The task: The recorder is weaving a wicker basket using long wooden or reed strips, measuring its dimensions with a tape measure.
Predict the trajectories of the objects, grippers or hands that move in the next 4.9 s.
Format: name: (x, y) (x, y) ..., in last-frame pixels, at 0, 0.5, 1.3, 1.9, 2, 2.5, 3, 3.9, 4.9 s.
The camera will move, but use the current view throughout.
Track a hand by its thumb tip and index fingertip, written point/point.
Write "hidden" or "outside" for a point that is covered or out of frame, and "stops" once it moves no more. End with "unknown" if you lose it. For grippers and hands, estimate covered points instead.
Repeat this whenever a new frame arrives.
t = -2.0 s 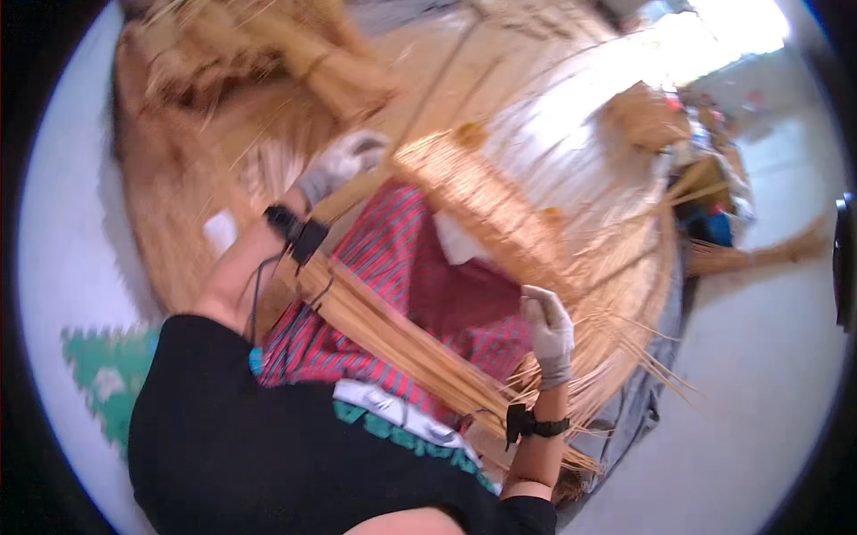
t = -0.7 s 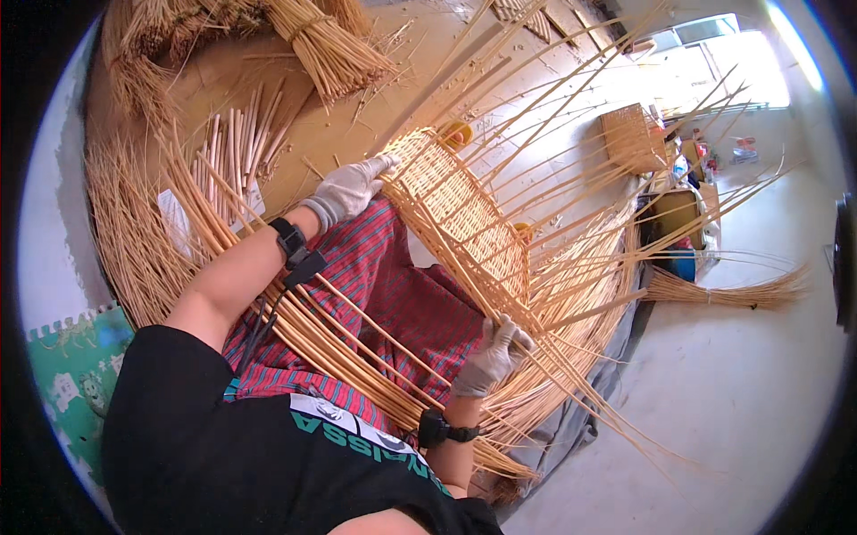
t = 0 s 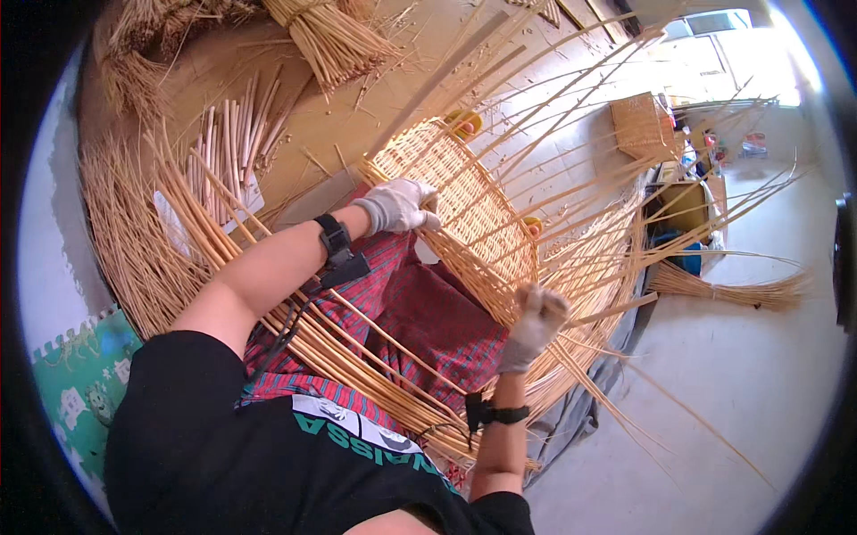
rectangular wicker basket: (455, 214) (460, 211) (450, 218) (475, 228) (489, 230) (482, 228) (500, 249) (519, 272) (537, 291)
long reed strip: (529, 292) (534, 133) (518, 184) (518, 293) (534, 308) (582, 160) (573, 342) (589, 356) (600, 370)
left hand: (434, 222)/(426, 213) (446, 198)/(426, 202) (445, 204)/(426, 199) (451, 208)/(421, 205) (456, 192)/(441, 192) (477, 236)/(453, 243) (506, 246)/(482, 213) (528, 282)/(514, 248) (522, 312)/(517, 304)
right hand: (539, 284)/(544, 287) (535, 135)/(545, 129) (517, 180)/(517, 172) (512, 280)/(504, 277) (517, 285)/(522, 287) (544, 194)/(592, 183) (540, 309)/(544, 303) (564, 336)/(563, 329) (598, 362)/(604, 358)

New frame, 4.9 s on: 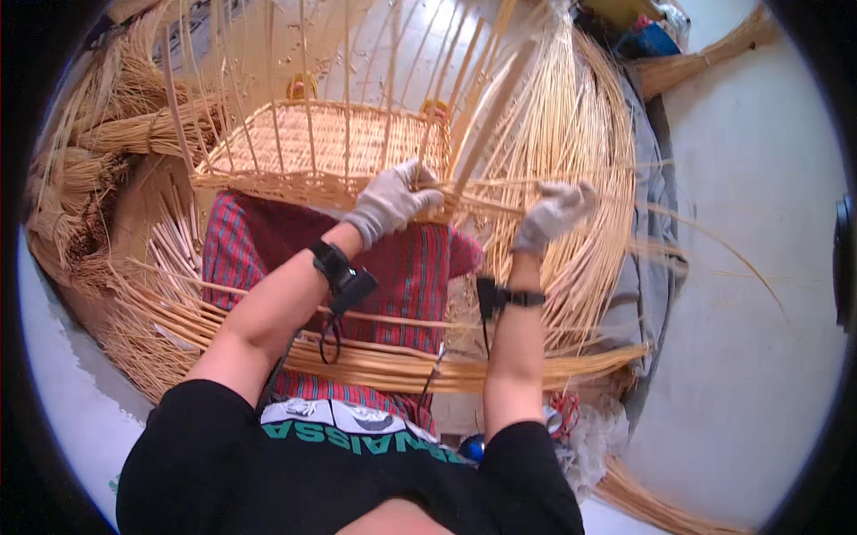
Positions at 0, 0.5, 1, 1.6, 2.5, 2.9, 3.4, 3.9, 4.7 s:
rectangular wicker basket: (328, 158) (335, 161) (273, 168) (286, 137) (257, 168) (125, 226) (200, 178) (94, 211) (147, 190)
long reed strip: (589, 191) (572, 167) (312, 221) (497, 55) hidden hidden hidden hidden hidden
left hand: (438, 190)/(430, 187) (433, 203)/(452, 145) (364, 170)/(382, 136) (512, 88)/(492, 58) (232, 159)/(241, 162) (289, 198)/(288, 162) (322, 181)/(321, 171) (200, 173)/(201, 148) (216, 193)/(224, 161)
right hand: (579, 182)/(586, 174) (556, 167)/(554, 165) (407, 198)/(412, 157) (446, 163)/(469, 163) (501, 163)/(512, 170) (436, 157)/(461, 131) (324, 120)/(315, 138) (102, 434)/(123, 419) (72, 427)/(94, 432)

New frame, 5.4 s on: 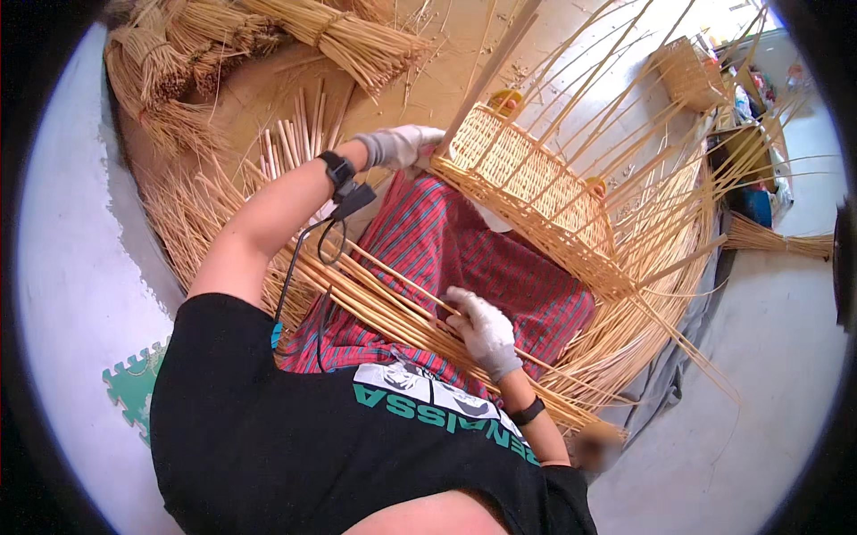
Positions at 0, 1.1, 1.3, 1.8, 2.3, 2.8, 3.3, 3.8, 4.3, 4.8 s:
rectangular wicker basket: (529, 194) (548, 197) (546, 192) (544, 193) (539, 189) (546, 194) (534, 187) (538, 192) (525, 184) (531, 197)
long reed strip: (435, 298) (567, 272) (572, 267) (588, 250) (576, 201) (588, 241) (606, 117) (622, 260) (636, 142) (647, 297)
left hand: (438, 163)/(447, 157) (430, 158)/(432, 137) (431, 156)/(434, 136) (480, 172)/(474, 169) (484, 172)/(472, 176) (486, 156)/(467, 158) (522, 195)/(506, 201) (549, 174)/(528, 156) (558, 220)/(543, 222) (592, 214)/(575, 192)
right hand: (455, 321)/(457, 304) (567, 255)/(570, 258) (566, 255)/(569, 258) (567, 232)/(570, 233) (576, 177)/(589, 167) (577, 224)/(588, 224) (592, 166)/(614, 144) (599, 246)/(601, 244) (624, 197)/(654, 181) (626, 273)/(629, 272)

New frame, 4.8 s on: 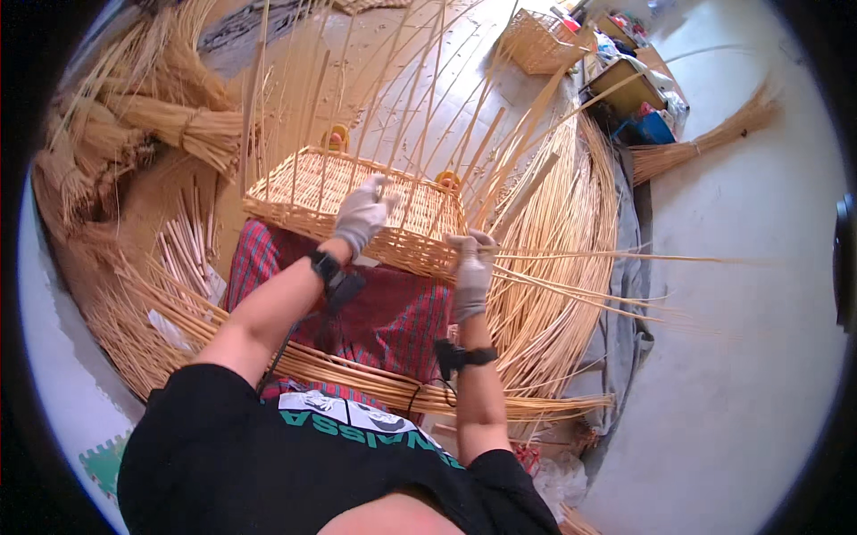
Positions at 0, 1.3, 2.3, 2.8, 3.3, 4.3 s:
long reed strip: hidden (351, 252) (317, 355) (264, 383) (323, 297) (367, 196)
left hand: (409, 199)/(391, 188) (223, 250)/(232, 240) (213, 190)/(221, 177) (250, 221)/(260, 200) (253, 161)/(263, 191) (284, 207)/(275, 199)
right hand: (475, 239)/(480, 237) (418, 280)/(422, 274) (226, 275)/(218, 264) (210, 307)/(213, 296) (292, 267)/(295, 267) (342, 183)/(348, 158)

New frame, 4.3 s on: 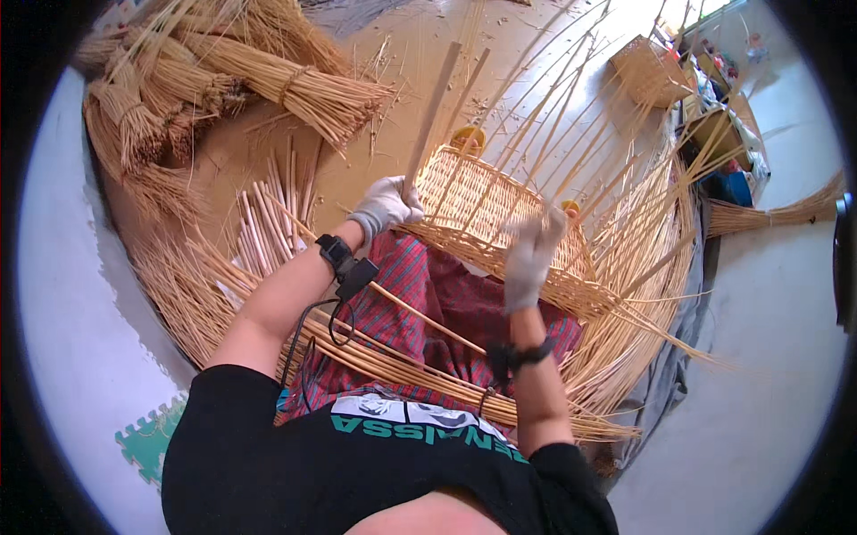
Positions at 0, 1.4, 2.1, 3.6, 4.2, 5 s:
rectangular wicker basket: (498, 225) (496, 225) (475, 210) (481, 219) (480, 215) (481, 211)
long reed strip: (529, 234) (562, 269) (593, 152) (636, 341) (654, 323) (689, 218)
left hand: (423, 212)/(414, 201) (501, 212)/(470, 201) (515, 241)/(504, 243) (580, 274)/(582, 256) (584, 299)/(615, 279) (659, 269)/(658, 230)
right hand: (513, 218)/(530, 197) (539, 266)/(538, 259) (586, 216)/(599, 197) (633, 325)/(636, 324) (665, 316)/(665, 308) (593, 279)/(603, 286)

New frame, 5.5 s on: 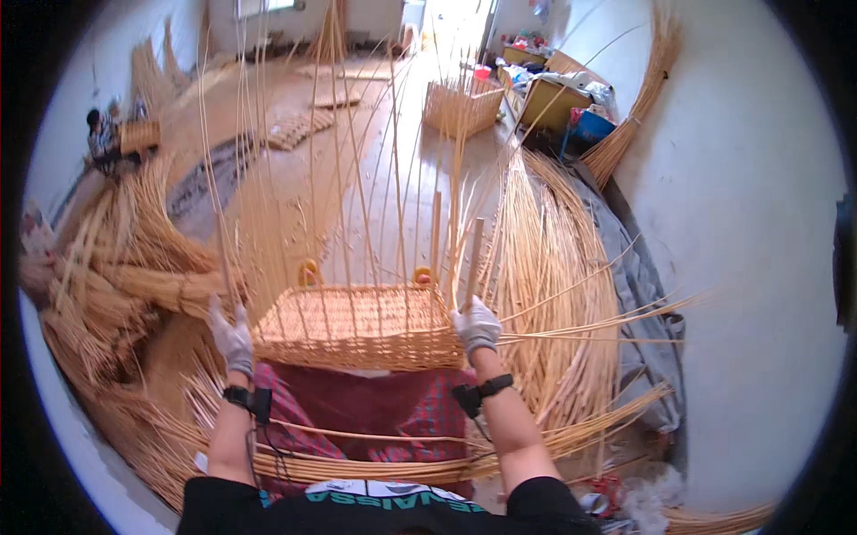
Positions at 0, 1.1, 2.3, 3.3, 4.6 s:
rectangular wicker basket: (355, 325) (346, 386) (343, 340) (349, 338) (336, 344)
long reed strip: (368, 437) (368, 437) (368, 437) (368, 437) (502, 366)
left hand: (248, 306)/(238, 299) (197, 434)/(179, 409) (274, 335)/(276, 337) (280, 327)/(286, 328) (372, 387)/(372, 395)
right hand: (453, 310)/(466, 308) (461, 386)/(458, 379) (416, 329)/(433, 313) (409, 352)/(417, 343) (444, 374)/(451, 364)

